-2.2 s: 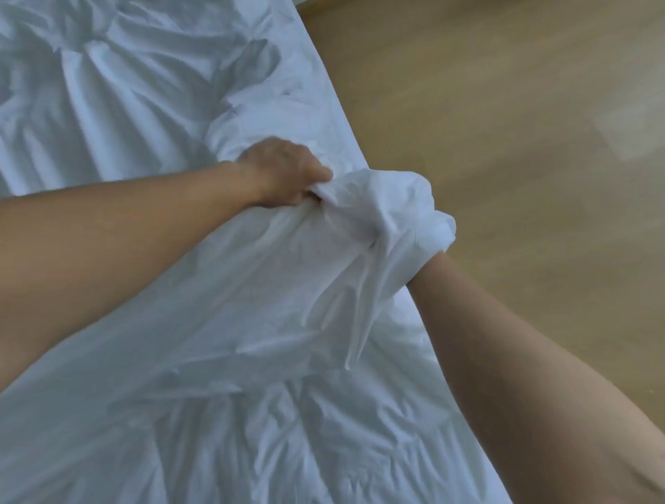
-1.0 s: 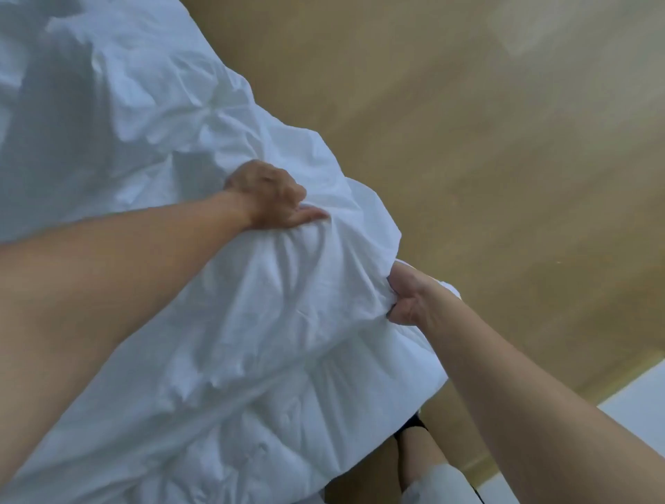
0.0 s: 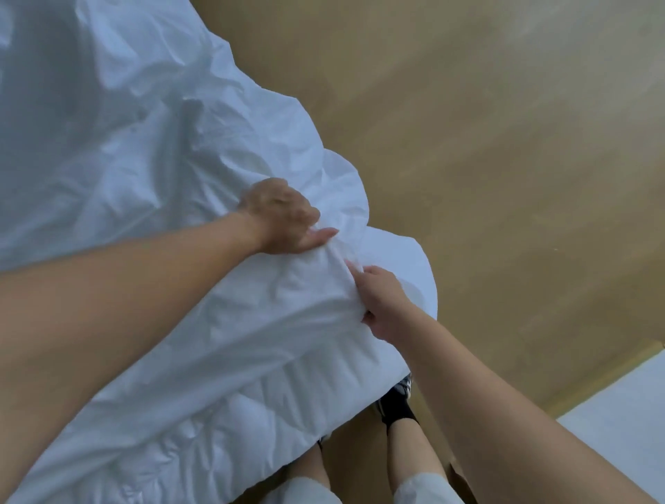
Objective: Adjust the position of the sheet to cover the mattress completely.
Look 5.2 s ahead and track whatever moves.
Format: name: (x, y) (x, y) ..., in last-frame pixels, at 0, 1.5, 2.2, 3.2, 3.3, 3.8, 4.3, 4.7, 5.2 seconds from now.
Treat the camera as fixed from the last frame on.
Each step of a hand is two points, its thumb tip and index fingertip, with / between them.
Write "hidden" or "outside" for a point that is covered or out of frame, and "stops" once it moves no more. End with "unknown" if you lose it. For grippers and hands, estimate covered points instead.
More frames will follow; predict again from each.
white bed sheet: (166, 197) (89, 242) outside stops
left hand: (337, 227)/(301, 224) (166, 341)/(147, 309) unknown
right hand: (341, 260)/(342, 280) (205, 328)/(219, 280) unknown

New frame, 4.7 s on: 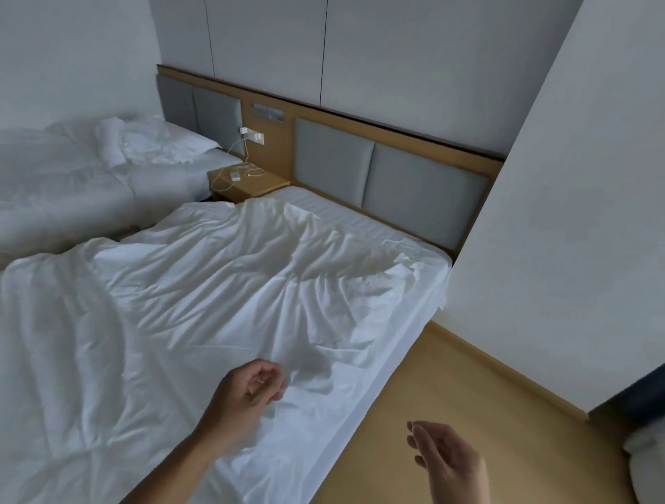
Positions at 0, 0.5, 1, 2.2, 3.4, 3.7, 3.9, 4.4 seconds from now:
white bed sheet: (192, 317) (192, 317) (219, 309) (259, 309) (244, 310) (246, 300) (274, 329) (258, 299)
left hand: (278, 380)/(285, 380) (305, 320)/(308, 315) (289, 263)/(272, 281) (322, 274)/(300, 276) (300, 255)/(302, 249) (298, 274)/(294, 264) (299, 267)/(294, 263) (286, 229)/(288, 226)
right hand: (414, 433)/(409, 434) (370, 308)/(371, 302) (301, 288)/(303, 273) (345, 269)/(338, 264) (331, 312)/(331, 310) (317, 249)/(320, 247) (317, 270)/(325, 265) (330, 237)/(339, 242)

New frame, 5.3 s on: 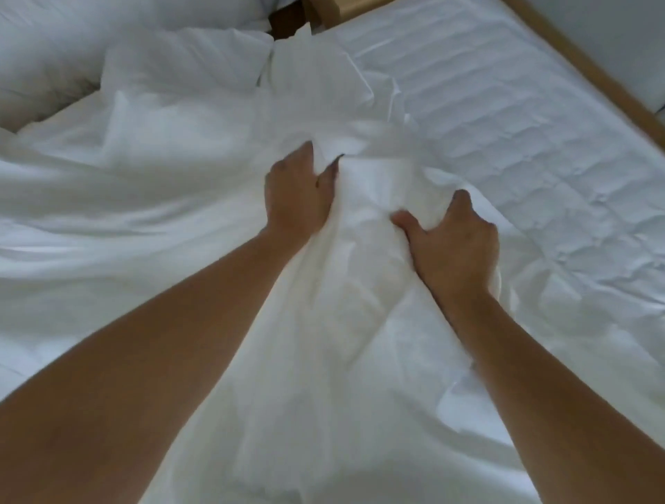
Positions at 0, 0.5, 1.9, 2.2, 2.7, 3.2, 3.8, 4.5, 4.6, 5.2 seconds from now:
white bed sheet: (301, 301) (276, 302) (489, 434) (432, 483) (354, 459) (414, 439) (406, 430) (308, 435) (320, 447) (386, 427)
left hand: (326, 157)/(307, 167) (410, 400)/(394, 308) (527, 314)/(522, 317) (495, 453)/(498, 417) (288, 440)/(312, 431) outside/(625, 503) outside outside outside outside
right hand: (400, 206)/(449, 212) (418, 417)/(464, 346) outside (578, 500)/(593, 502) outside outside outside outside outside outside

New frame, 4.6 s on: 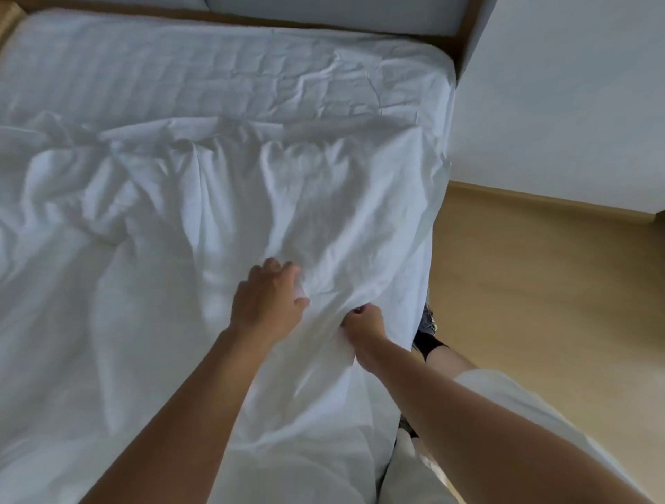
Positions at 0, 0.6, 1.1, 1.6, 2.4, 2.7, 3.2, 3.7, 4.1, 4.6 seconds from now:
white bed sheet: (187, 301) (218, 262) (226, 190) (248, 239) (316, 225) (300, 228) (296, 223) (207, 278) (196, 277) (162, 292)
left hand: (305, 301)/(294, 276) (243, 329)/(229, 324) (305, 165)/(304, 157) (225, 197)/(231, 187) (379, 163)/(346, 159) (359, 144)/(321, 143) (369, 132)/(335, 132) (162, 213)/(160, 216) (178, 224)/(176, 224) (131, 362)/(133, 355)
right hand: (345, 321)/(338, 318) (349, 176)/(375, 171) (342, 164)/(353, 170) (312, 162)/(326, 167) (421, 178)/(413, 195) (379, 181)/(384, 207) (388, 183)/(399, 208) (299, 194)/(293, 193) (313, 234)/(314, 230) (237, 185)/(229, 185)

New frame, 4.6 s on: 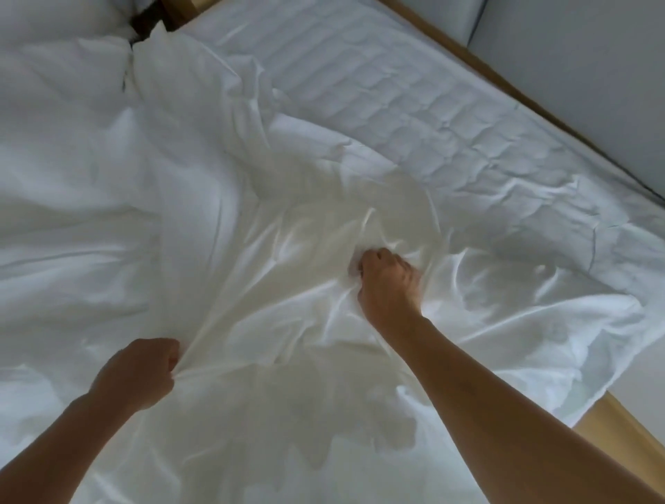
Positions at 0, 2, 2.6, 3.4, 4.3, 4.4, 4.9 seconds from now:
white bed sheet: (229, 312) (244, 256) (237, 267) (259, 278) (168, 331) (165, 346) (62, 474)
left hand: (156, 375)/(162, 374) (274, 166)/(272, 157) (273, 123)/(272, 105) (278, 201)/(252, 195) (277, 403)/(249, 362) (239, 426)/(232, 411) outside
right hand: (375, 273)/(366, 262) (362, 196)/(394, 205) (383, 180)/(394, 177) (336, 216)/(346, 207) (290, 367)/(298, 344) (294, 397)/(296, 385) outside/(153, 494)

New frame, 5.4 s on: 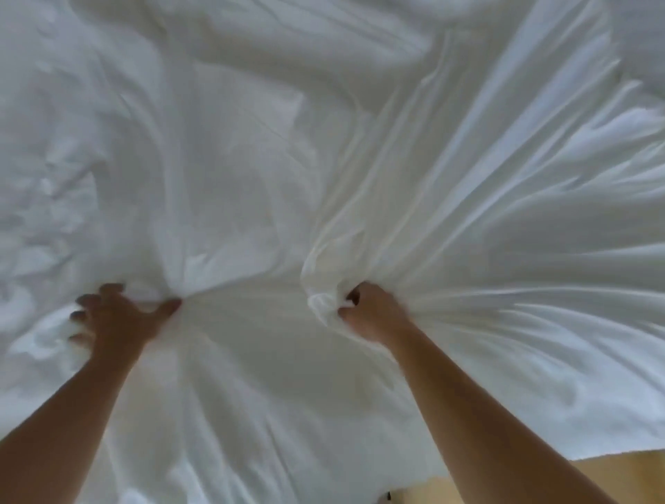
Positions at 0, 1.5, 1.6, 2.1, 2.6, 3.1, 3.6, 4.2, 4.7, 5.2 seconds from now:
white bed sheet: (301, 229) (132, 238) (125, 240) (105, 247) (97, 247) (149, 191) (132, 144) (68, 100) outside outside
left hand: (170, 311)/(127, 307) outside outside outside/(3, 329) outside/(18, 295) outside/(10, 296) (47, 110)/(64, 113) outside/(4, 66) outside outside
right hand: (338, 309)/(345, 301) outside/(44, 364) outside/(74, 353) (10, 346)/(70, 345) (22, 337)/(84, 341) (31, 341)/(77, 342) (26, 224)/(28, 227) outside/(2, 233) outside outside

